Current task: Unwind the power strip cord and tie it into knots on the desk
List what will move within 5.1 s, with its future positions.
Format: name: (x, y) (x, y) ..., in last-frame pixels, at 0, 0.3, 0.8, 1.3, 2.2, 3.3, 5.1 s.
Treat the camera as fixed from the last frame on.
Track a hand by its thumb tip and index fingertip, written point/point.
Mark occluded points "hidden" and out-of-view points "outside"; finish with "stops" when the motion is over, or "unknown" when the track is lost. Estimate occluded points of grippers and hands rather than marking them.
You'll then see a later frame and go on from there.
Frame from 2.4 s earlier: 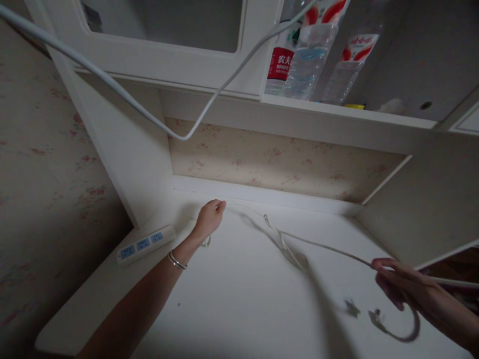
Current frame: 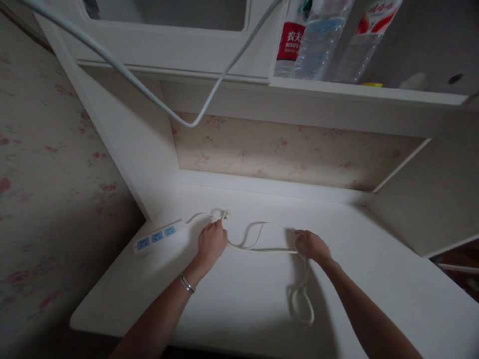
left hand: (221, 229)/(222, 226) (215, 226)/(214, 223) (211, 228)/(207, 217) (204, 227)/(204, 216) (209, 228)/(207, 220) (223, 232)/(221, 233) (255, 225)/(252, 234)
right hand: (301, 242)/(295, 233) (301, 232)/(300, 228) (309, 222)/(304, 224) (311, 223)/(312, 226) unknown

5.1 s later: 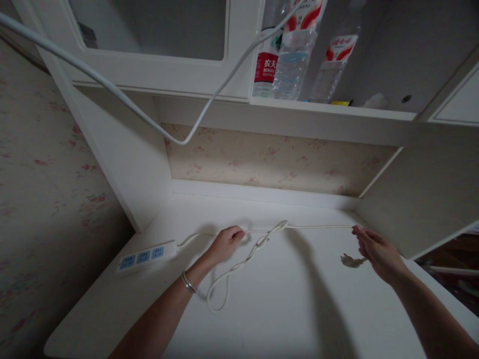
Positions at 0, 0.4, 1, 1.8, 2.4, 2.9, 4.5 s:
white power strip with blue sockets and cord: (145, 256) (144, 255) (144, 256) (140, 256) (145, 249) (167, 250) (170, 250)
left hand: (244, 233)/(242, 242) (235, 227)/(232, 236) (246, 235)/(248, 242) (214, 241)/(216, 232) (200, 239)/(200, 230) (208, 237)/(209, 235) (212, 242)/(215, 231)

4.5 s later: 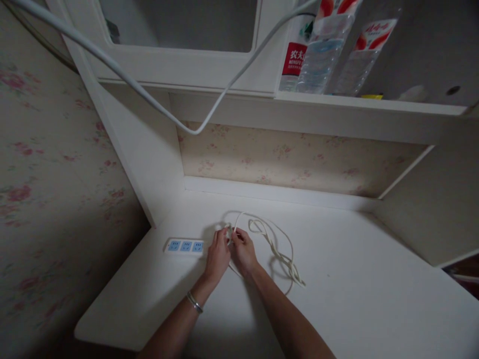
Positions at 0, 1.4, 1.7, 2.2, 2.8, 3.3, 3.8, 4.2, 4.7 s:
left hand: (226, 239)/(229, 229) (232, 234)/(229, 242) (226, 232)/(226, 239) (228, 246)/(233, 239) (225, 244)/(229, 242) (230, 247)/(230, 241) (232, 244)/(235, 245) (232, 245)/(232, 253) (230, 242)/(230, 246)
right hand: (233, 233)/(231, 230) (408, 233)/(408, 245) (410, 263)/(402, 258) (301, 268)/(304, 271) (232, 245)/(232, 250) (239, 248)/(233, 245) (235, 246)/(233, 246) (274, 230)/(277, 237) (340, 238)/(341, 245)

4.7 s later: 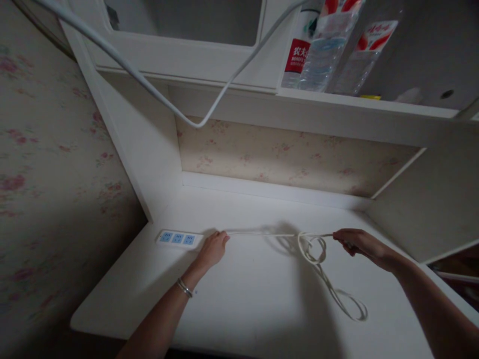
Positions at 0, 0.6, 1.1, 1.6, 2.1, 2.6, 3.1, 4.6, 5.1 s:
white power strip with blue sockets and cord: (178, 238) (179, 240) (185, 245) (184, 245) (185, 245) (185, 245) (189, 244) (186, 236) (186, 225)
left hand: (227, 237)/(227, 241) (222, 235)/(226, 231) (228, 230)/(233, 232) (225, 226)/(228, 232) (226, 225)/(226, 228) (229, 229)/(233, 236) (239, 232)/(242, 241) (183, 247)/(184, 236) (190, 232)/(182, 231)
right hand: (334, 234)/(334, 241) (281, 279)/(279, 276) (233, 227)/(236, 233) (236, 232)/(229, 231) (239, 231)/(235, 217) (236, 231)/(234, 230) (270, 224)/(270, 226) (272, 239)/(270, 242) (249, 221)/(257, 215)

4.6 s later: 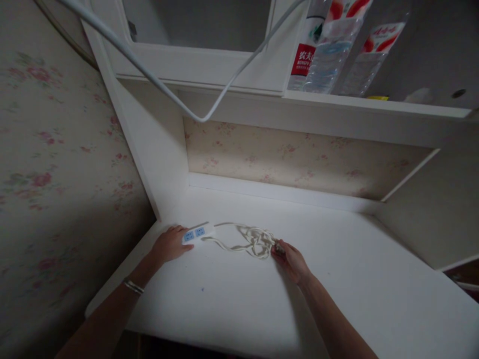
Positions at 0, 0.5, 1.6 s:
white power strip with blue sockets and cord: (193, 234) (193, 224) (200, 211)
left hand: (190, 245)/(192, 235) (198, 230)/(189, 229) (214, 219)/(213, 212)
right hand: (278, 240)/(276, 243) (255, 221)/(263, 215) (240, 250)/(238, 257)

